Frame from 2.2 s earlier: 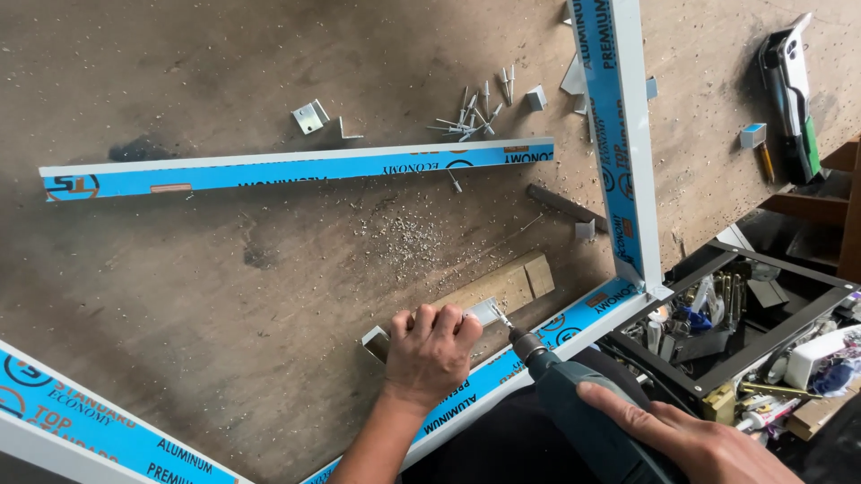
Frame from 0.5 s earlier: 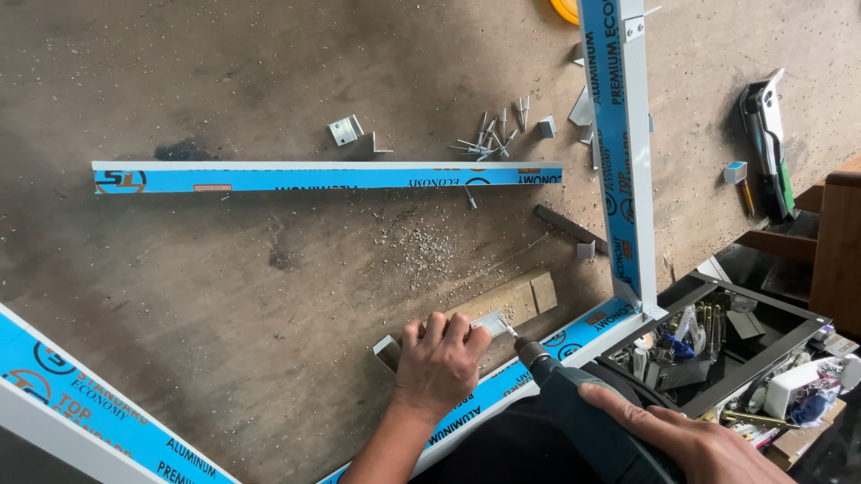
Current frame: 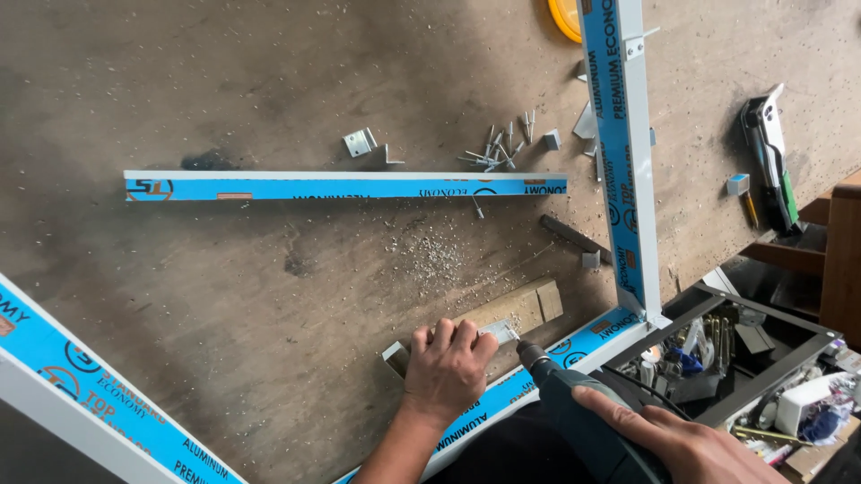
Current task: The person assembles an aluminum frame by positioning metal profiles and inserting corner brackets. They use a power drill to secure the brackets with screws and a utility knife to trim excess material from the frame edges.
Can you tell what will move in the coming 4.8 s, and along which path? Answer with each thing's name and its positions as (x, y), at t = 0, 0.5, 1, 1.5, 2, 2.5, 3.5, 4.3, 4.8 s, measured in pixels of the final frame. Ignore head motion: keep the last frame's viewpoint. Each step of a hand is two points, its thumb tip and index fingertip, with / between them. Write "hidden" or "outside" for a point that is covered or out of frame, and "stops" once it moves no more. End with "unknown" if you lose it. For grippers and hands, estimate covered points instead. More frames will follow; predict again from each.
dark teal power drill: (589, 414) (596, 424) (668, 380) outside outside (848, 309) (646, 451) (613, 443) (614, 447)
small aluminum angle bracket: (496, 332) (497, 335) (502, 339) (458, 262) hidden hidden (454, 273) stops
small aluminum angle bracket: (587, 122) (587, 122) (587, 122) (587, 122) (602, 144) (620, 170) (477, 332) (487, 336) (490, 337)
left hand: (464, 343)/(475, 349) (463, 344)/(472, 347) (473, 350)/(478, 353) (435, 274)/(425, 243) (639, 112)/(643, 98) (651, 175)/(642, 177) (469, 342)/(472, 344) (465, 344)/(473, 353) (461, 347)/(472, 357)
right hand: outside/(575, 379) outside/(584, 386) (711, 417)/(678, 346) (848, 464)/(860, 363) outside (860, 361)/(849, 283) outside/(631, 416) outside/(611, 399) outside/(609, 402)

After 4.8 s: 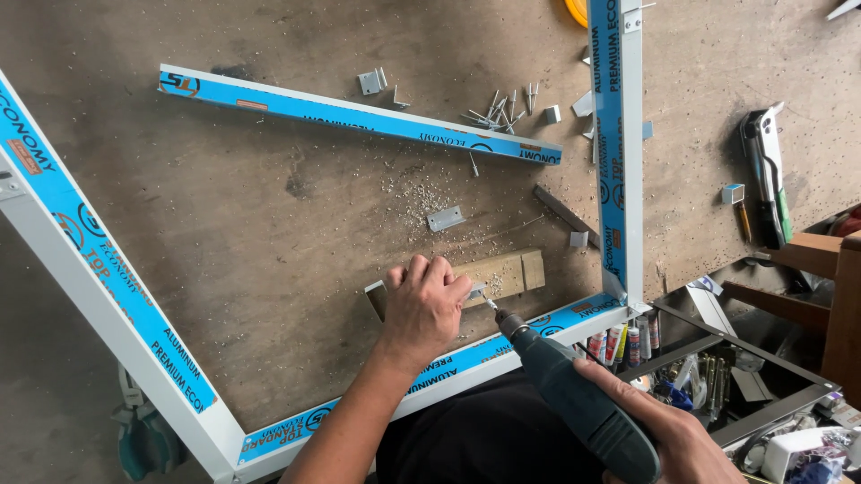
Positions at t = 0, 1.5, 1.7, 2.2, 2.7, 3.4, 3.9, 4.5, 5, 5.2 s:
dark teal power drill: (579, 398) (561, 383) (559, 380) (554, 381) (560, 376) (559, 377) (651, 401) (657, 446) (615, 410) (603, 403)
small aluminum angle bracket: (474, 292) (480, 296) (482, 298) (479, 296) (481, 295) (478, 294) (461, 291) (443, 278) (438, 292) (431, 291)
left hand: (444, 292)/(453, 301) (440, 294)/(456, 299) (443, 293)/(457, 297) (438, 297)/(457, 299) (440, 295)/(457, 299) (444, 296)/(459, 299) (409, 298)/(475, 281) (463, 286)/(457, 282) (444, 304)/(453, 310) (428, 302)/(437, 295)
right hand: (616, 467)/(579, 355) (551, 466)/(552, 335) (555, 464)/(549, 343) (544, 470)/(542, 341) (550, 462)/(540, 326) (624, 410)/(541, 340) outside/(630, 349) outside/(633, 378) outside/(598, 358) outside/(586, 351)

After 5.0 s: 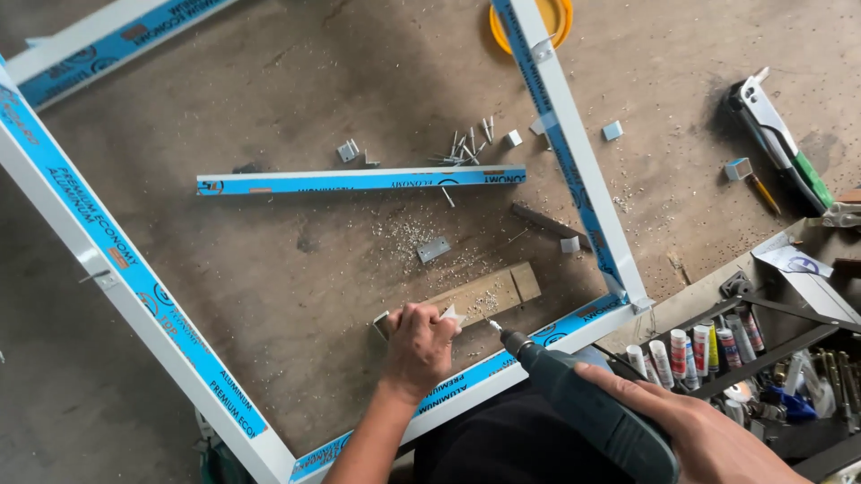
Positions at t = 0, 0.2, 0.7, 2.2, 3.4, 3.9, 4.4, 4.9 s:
dark teal power drill: (592, 407) (578, 401) (555, 387) (545, 386) (536, 379) (530, 374) (522, 367) (780, 302)
left hand: (442, 326)/(451, 331) (428, 327)/(435, 319) (449, 328)/(450, 315) (433, 323)/(447, 317) (429, 328)/(444, 326) (432, 324)/(445, 326) (431, 326)/(447, 329) (434, 331)/(443, 335)
right hand: outside/(577, 358) (582, 483)/(562, 353) (556, 453)/(543, 348) (544, 454)/(543, 348) (545, 436)/(530, 354) (530, 439)/(521, 350) (517, 442)/(514, 342) (775, 350)/(826, 231)

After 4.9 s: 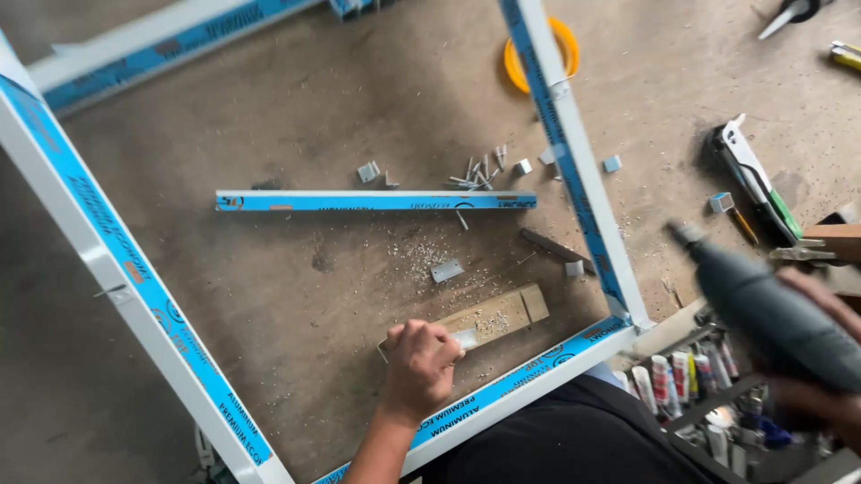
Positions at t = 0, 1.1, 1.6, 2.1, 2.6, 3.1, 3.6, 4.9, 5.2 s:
dark teal power drill: (770, 320) (707, 209) (704, 219) stops
small aluminum angle bracket: (463, 339) (423, 448) (658, 441) (451, 470) (441, 471) (417, 449) outside outside outside
flat dark metal file: (556, 250) (556, 250) (556, 250) (556, 250) (556, 250) (556, 250) (527, 243) outside outside
left hand: (446, 350)/(455, 355) (410, 451)/(419, 443) (586, 408)/(584, 435) (443, 463)/(446, 438) (424, 438)/(416, 462) (378, 436)/(394, 426) outside (389, 480)/(413, 476) outside
right hand: (768, 365)/(806, 257) (682, 249)/(713, 188) (666, 416)/(611, 382) (460, 434)/(472, 442) (437, 452)/(443, 447) (463, 376)/(455, 362) (544, 246)/(535, 250) outside outside

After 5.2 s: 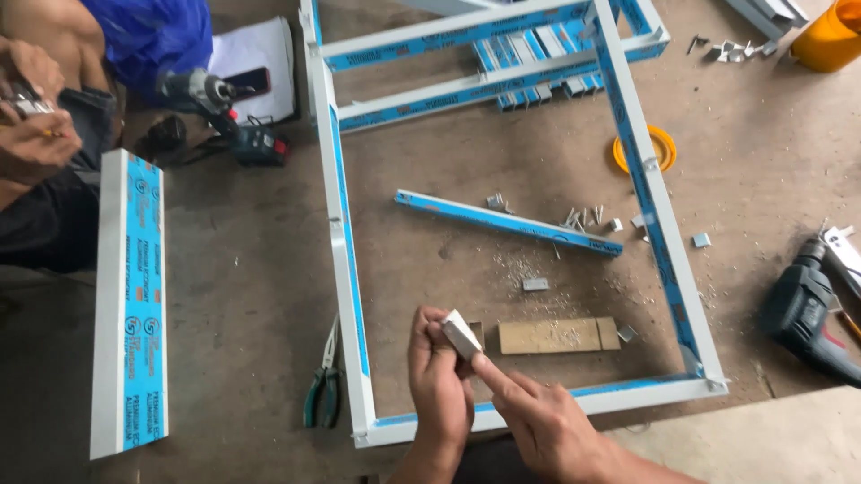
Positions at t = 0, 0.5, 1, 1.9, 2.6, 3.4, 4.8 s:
small aluminum angle bracket: (535, 284) (535, 284) (535, 284) (535, 284) (538, 286) (545, 330) (503, 330)
small aluminum angle bracket: (461, 335) (444, 341) (440, 334) (433, 346) (458, 370) stops
flat dark metal file: (475, 355) (438, 322) (445, 331) (542, 267) (537, 266) (570, 320) (523, 348)
left hand: (444, 324)/(460, 338) (418, 322)/(431, 346) (403, 314)/(420, 327) (436, 343)/(434, 353) (510, 342)/(519, 338) (549, 339)/(559, 333) (500, 338)/(505, 349)
right hand: (500, 393)/(482, 349) (466, 379)/(451, 338) (474, 388)/(459, 350) (544, 291)/(548, 275) (537, 296)/(546, 286) (556, 336)/(562, 337) (552, 389)/(534, 348)

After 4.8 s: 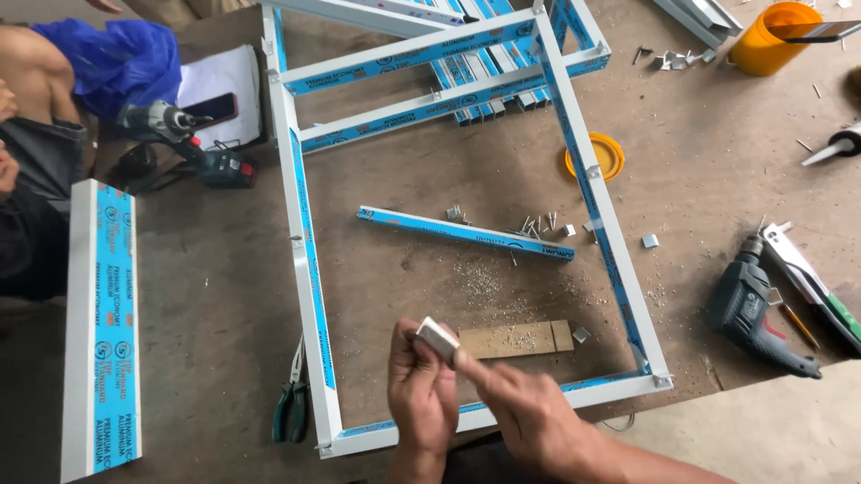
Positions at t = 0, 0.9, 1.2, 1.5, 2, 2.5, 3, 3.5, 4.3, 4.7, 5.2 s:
small aluminum angle bracket: (436, 337) (449, 380) (461, 413) (480, 411) (490, 408) (498, 415) (485, 421) (485, 426) (491, 419) (503, 416) (505, 419)
flat dark metal file: (456, 354) (524, 273) (534, 272) (546, 284) stops
short rectangular aluminum tube offcut: (435, 342) (435, 342) (435, 342) (435, 342) (435, 342) (435, 342) (439, 347) (425, 362) (450, 421) (467, 428) (499, 419)
left hand: (431, 344)/(436, 355) (445, 382)/(450, 382) (461, 417)/(459, 423) (469, 428)/(484, 416) (425, 436)/(431, 420) (430, 378)/(418, 357) (443, 357)/(441, 336) (437, 374)/(430, 352) (459, 437)/(459, 407) (478, 443)/(471, 409) (468, 429)/(460, 391)
right hand: (483, 391)/(463, 353) (547, 295)/(522, 271) (547, 295)/(534, 260) (524, 354)/(505, 326) (504, 423)/(468, 407) (487, 440)/(495, 402) (463, 432)/(491, 407) (483, 432)/(481, 411) (486, 426)/(485, 413) (482, 451)/(487, 406) (493, 435)/(499, 411)

